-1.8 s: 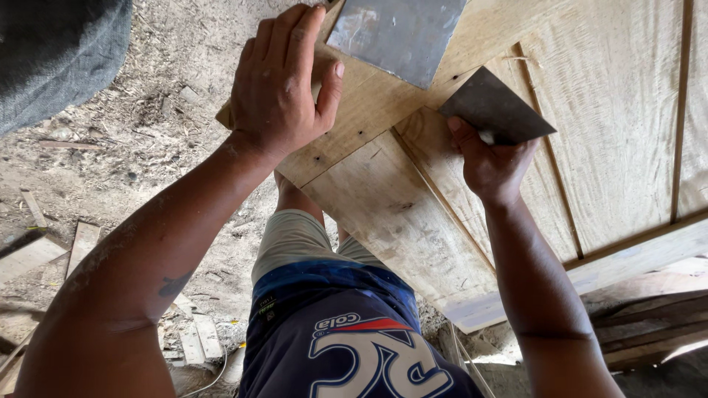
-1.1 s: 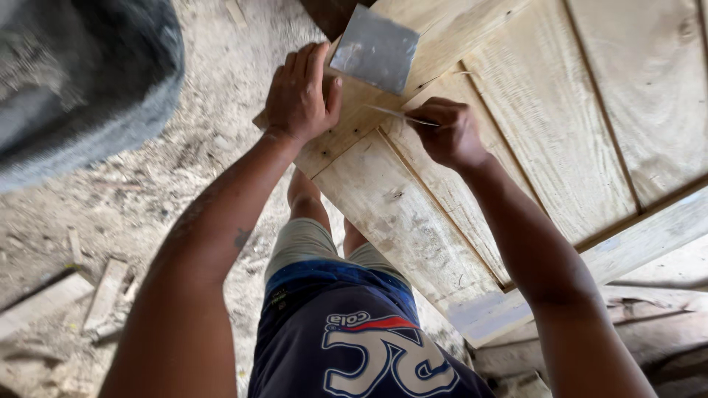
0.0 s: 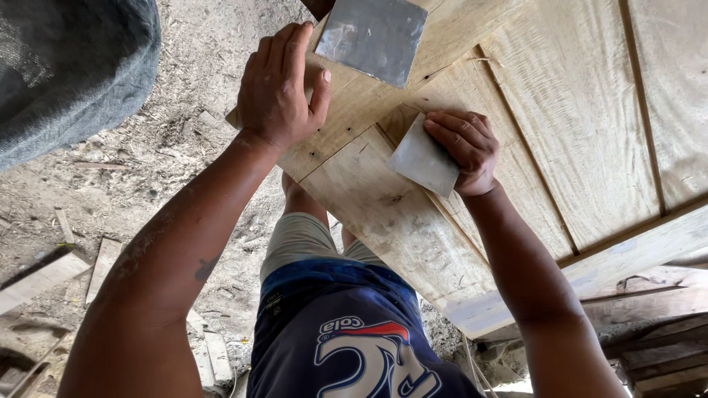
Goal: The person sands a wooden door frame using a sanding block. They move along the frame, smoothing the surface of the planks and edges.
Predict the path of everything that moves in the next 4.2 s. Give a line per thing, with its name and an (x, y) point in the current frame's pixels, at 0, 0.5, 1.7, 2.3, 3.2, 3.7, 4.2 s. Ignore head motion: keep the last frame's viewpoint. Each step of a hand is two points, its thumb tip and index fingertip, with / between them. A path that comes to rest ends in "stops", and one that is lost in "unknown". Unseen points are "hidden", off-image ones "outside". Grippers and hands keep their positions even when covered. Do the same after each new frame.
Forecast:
thin metal scraper plate: (424, 158) (417, 160) (423, 153) (434, 142) (486, 98) (462, 81) (492, 68)
left hand: (323, 70)/(303, 24) (324, 70)/(304, 23) (320, 73)/(304, 22) (313, 71)/(299, 17) (325, 72)/(307, 23) (321, 70)/(307, 48) unknown
right hand: (427, 141)/(427, 122) (422, 136)/(421, 119) (422, 139)/(425, 117) (423, 136)/(426, 114) (462, 102)/(463, 101) (429, 105)/(437, 107) (458, 115)/(460, 106)

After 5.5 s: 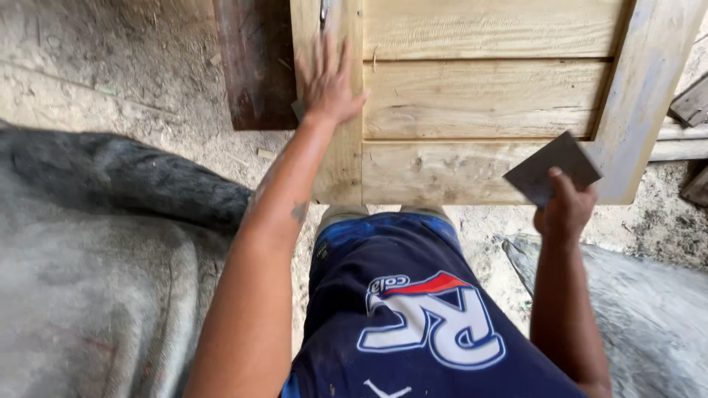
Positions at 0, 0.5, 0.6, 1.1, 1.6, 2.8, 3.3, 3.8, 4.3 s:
thin metal scraper plate: (552, 170) (454, 216) (436, 203) (333, 218) (448, 188) (373, 278) (446, 265) (321, 291) (315, 257)
gray putty-smeared metal scraper plate: (299, 109) (285, 155) (297, 157) (346, 144) (411, 199) (378, 203) (322, 231) (322, 239) hidden
left hand: (370, 89)/(345, 34) (287, 141)/(291, 139) (294, 154)/(303, 138) (315, 146)/(364, 102) (410, 199)/(412, 163) (371, 222)/(397, 165) (332, 198)/(350, 181) (353, 236)/(353, 224) (340, 202)/(356, 202)
right hand: (552, 174)/(559, 160) (454, 214)/(459, 189) (436, 209)/(437, 177) (333, 209)/(336, 171) (440, 204)/(456, 169) (382, 263)/(385, 250) (462, 268)/(449, 234) (313, 283)/(338, 235) (303, 255)/(334, 214)

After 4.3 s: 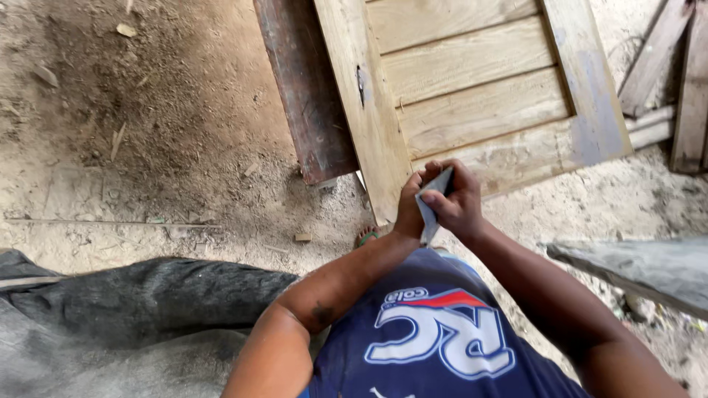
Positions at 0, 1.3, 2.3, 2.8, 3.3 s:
thin metal scraper plate: (431, 203) (476, 215) (481, 132) (475, 157) (508, 165)
gray putty-smeared metal scraper plate: hidden (371, 112) (379, 212) hidden hidden
left hand: (427, 172)/(438, 172) (367, 109)/(350, 100) (361, 180)/(366, 198) (364, 188)/(374, 205) (366, 185)/(372, 202)
right hand: (427, 192)/(432, 172) (479, 217)/(474, 204) (501, 127)/(487, 132) (493, 169)/(482, 160) (520, 174)/(515, 166)

